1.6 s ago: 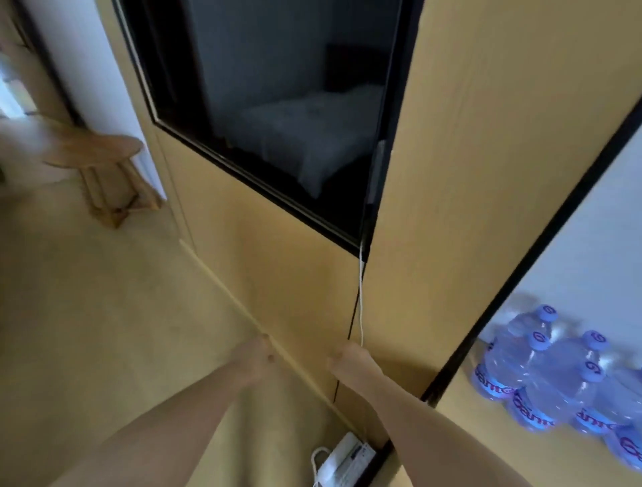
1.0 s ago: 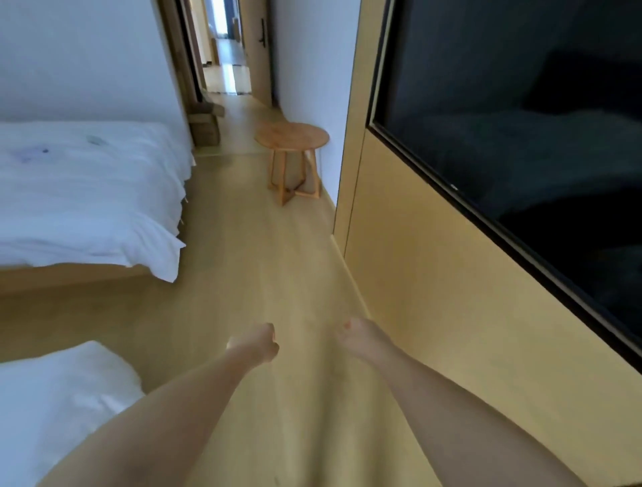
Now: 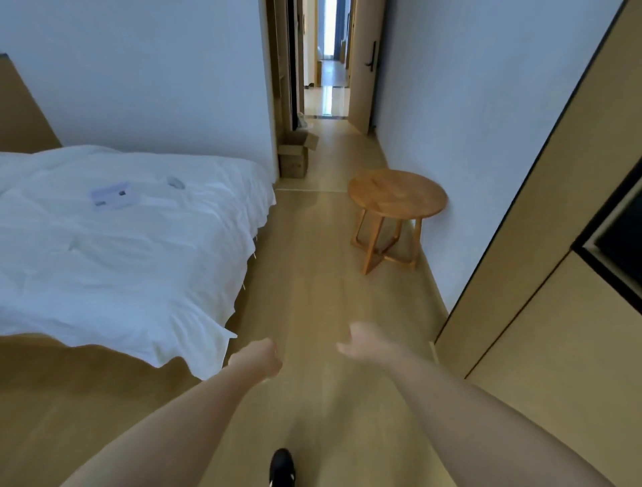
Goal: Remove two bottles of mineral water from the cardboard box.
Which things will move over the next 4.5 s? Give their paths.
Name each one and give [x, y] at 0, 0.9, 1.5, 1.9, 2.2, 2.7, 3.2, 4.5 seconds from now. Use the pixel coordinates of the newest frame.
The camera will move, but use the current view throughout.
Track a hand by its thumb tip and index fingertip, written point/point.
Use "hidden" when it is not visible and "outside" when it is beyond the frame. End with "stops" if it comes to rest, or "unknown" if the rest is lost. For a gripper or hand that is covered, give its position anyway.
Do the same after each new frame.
left hand: [270, 354]/[272, 353] [290, 196]/[289, 200] [285, 146]/[285, 148] [296, 128]/[297, 132] [303, 118]/[303, 121] unknown
right hand: [335, 343]/[352, 338] [315, 178]/[323, 183] [306, 136]/[311, 141] [308, 120]/[313, 124] [316, 113]/[320, 118] unknown

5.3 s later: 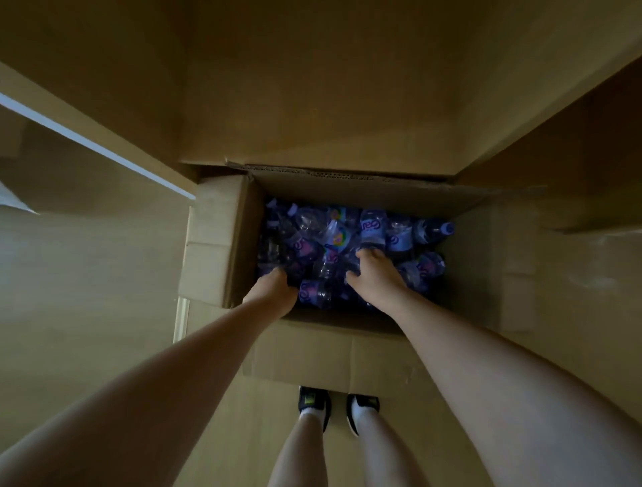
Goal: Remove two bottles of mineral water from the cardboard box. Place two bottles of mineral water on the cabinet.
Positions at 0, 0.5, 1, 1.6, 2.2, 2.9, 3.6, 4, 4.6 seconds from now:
clear water bottle with purple cap: [271, 251] [272, 248] [294, 257] [323, 272] [322, 278] [301, 276] [38, 372] hidden hidden
clear water bottle with purple cap: [321, 227] [316, 228] [330, 246] [353, 277] [350, 282] [339, 275] [150, 305] outside hidden
left hand: [291, 285]/[289, 278] [283, 265]/[260, 258] [304, 266]/[274, 255] [324, 252]/[326, 264] [332, 263]/[320, 274] [317, 265]/[310, 271] [68, 345]/[78, 339] outside unknown
right hand: [346, 269]/[358, 253] [316, 251]/[335, 214] [322, 254]/[329, 244] [344, 272]/[349, 268] [331, 261]/[361, 271] [320, 271]/[333, 272] [88, 325]/[137, 290] outside unknown

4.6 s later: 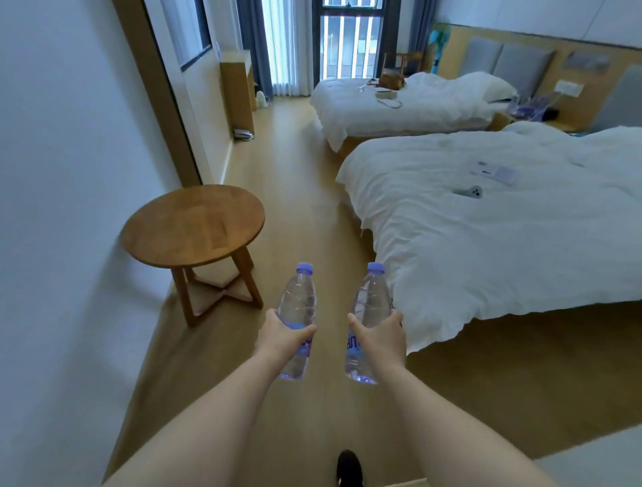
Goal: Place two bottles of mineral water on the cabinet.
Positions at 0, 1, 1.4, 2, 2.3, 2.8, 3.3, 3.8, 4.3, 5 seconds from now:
clear water bottle with purple cap: [296, 321] [262, 164] [270, 128] [275, 99] [266, 90] [261, 76] [258, 65] [258, 56] [260, 52] [247, 47]
clear water bottle with purple cap: [368, 323] [300, 158] [301, 128] [298, 96] [287, 88] [281, 75] [275, 63] [271, 53] [270, 49] [256, 45]
left hand: [317, 326]/[288, 314] [273, 166]/[255, 168] [280, 131]/[266, 131] [283, 101]/[270, 102] [272, 92]/[262, 93] [267, 79]/[258, 79] [263, 67]/[255, 68] [263, 58]/[256, 58] [263, 54]/[258, 54] [250, 48]/[246, 49]
right hand: [348, 313]/[379, 312] [289, 159]/[307, 157] [291, 129]/[306, 128] [289, 97]/[301, 98] [281, 89]/[291, 90] [275, 76]/[285, 78] [270, 64]/[278, 65] [267, 55]/[274, 55] [267, 50]/[273, 51] [253, 47]/[256, 47]

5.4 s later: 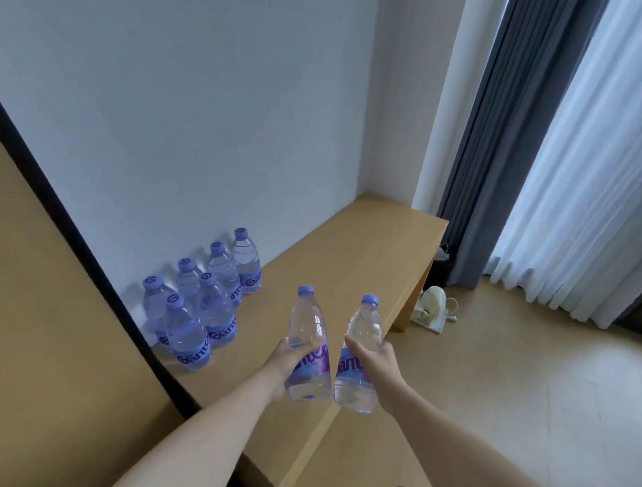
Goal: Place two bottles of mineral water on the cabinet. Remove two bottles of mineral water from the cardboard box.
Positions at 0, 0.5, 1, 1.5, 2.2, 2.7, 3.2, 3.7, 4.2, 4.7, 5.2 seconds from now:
clear water bottle with purple cap: [308, 345] [294, 304] [272, 292] [254, 290] [242, 290] [241, 291] [243, 288] [243, 288] hidden hidden hidden
clear water bottle with purple cap: [359, 354] [322, 298] [287, 290] [271, 292] [257, 288] [256, 289] [260, 284] [260, 284] hidden hidden hidden
left hand: [322, 340]/[315, 344] [311, 290]/[287, 297] [289, 288]/[262, 281] [270, 288]/[252, 289] [260, 291]/[245, 295] [257, 294]/[243, 303] [254, 364]/[248, 365] outside unknown
right hand: [342, 339]/[355, 345] [318, 285]/[324, 282] [297, 283]/[287, 269] [285, 285]/[273, 269] [272, 280]/[270, 268] [273, 281]/[270, 272] [274, 324]/[275, 328] outside unknown

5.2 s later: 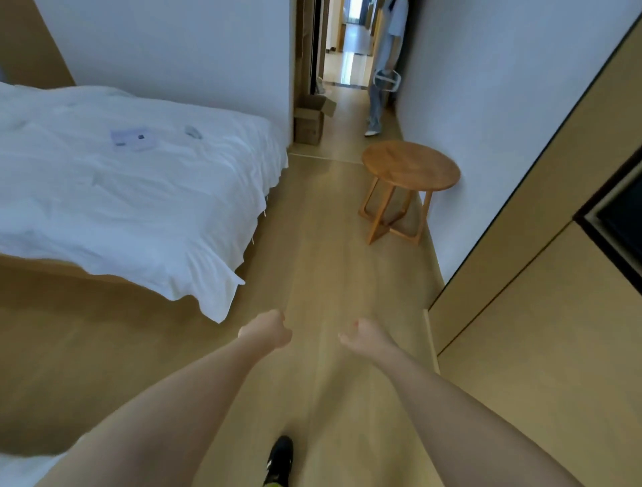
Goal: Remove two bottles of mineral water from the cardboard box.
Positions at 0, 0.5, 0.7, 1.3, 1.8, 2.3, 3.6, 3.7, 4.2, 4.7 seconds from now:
left hand: [283, 330]/[282, 318] [323, 203]/[319, 202] [336, 179]/[333, 180] [331, 131]/[329, 134] [331, 99]/[329, 103] [343, 77]/[339, 81] [334, 68]/[331, 70] [332, 66]/[328, 69] [319, 74]/[315, 78] [317, 85]/[316, 88]
right hand: [338, 334]/[354, 331] [353, 207]/[364, 211] [360, 182]/[370, 187] [351, 124]/[358, 129] [351, 97]/[356, 103] [355, 81]/[360, 86] [343, 68]/[346, 71] [340, 67]/[342, 70] [325, 71]/[326, 74] [321, 82]/[322, 84]

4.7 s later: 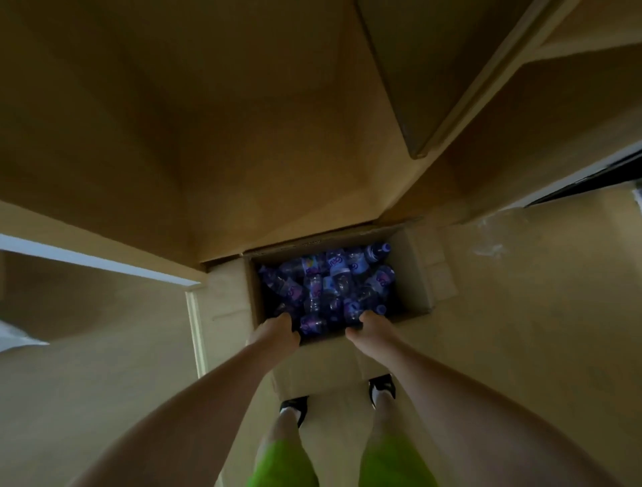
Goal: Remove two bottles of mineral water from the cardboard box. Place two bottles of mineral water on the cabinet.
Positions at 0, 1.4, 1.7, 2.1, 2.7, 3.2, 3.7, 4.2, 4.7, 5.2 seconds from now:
clear water bottle with purple cap: [372, 286] [353, 283] [345, 280] [318, 299] [303, 295] [306, 297] [304, 303] [309, 302] [304, 309] [229, 454]
clear water bottle with purple cap: [339, 269] [339, 269] [339, 269] [339, 269] [340, 268] [346, 302] [343, 297] [342, 292] [334, 297] [267, 366]
left hand: [295, 329]/[289, 324] [342, 306]/[341, 300] [358, 301]/[339, 279] [331, 293]/[306, 293] [314, 288]/[291, 288] [317, 291]/[296, 289] [315, 297]/[291, 297] [318, 296]/[297, 296] [314, 296]/[294, 306] [236, 425]/[207, 450]
right hand: [347, 329]/[358, 328] [360, 294]/[360, 280] [335, 276]/[338, 272] [318, 283]/[326, 295] [334, 283]/[352, 267] [347, 298]/[334, 294] [350, 289]/[354, 288] [331, 292]/[352, 289] [320, 300]/[334, 284] [247, 397]/[256, 352]

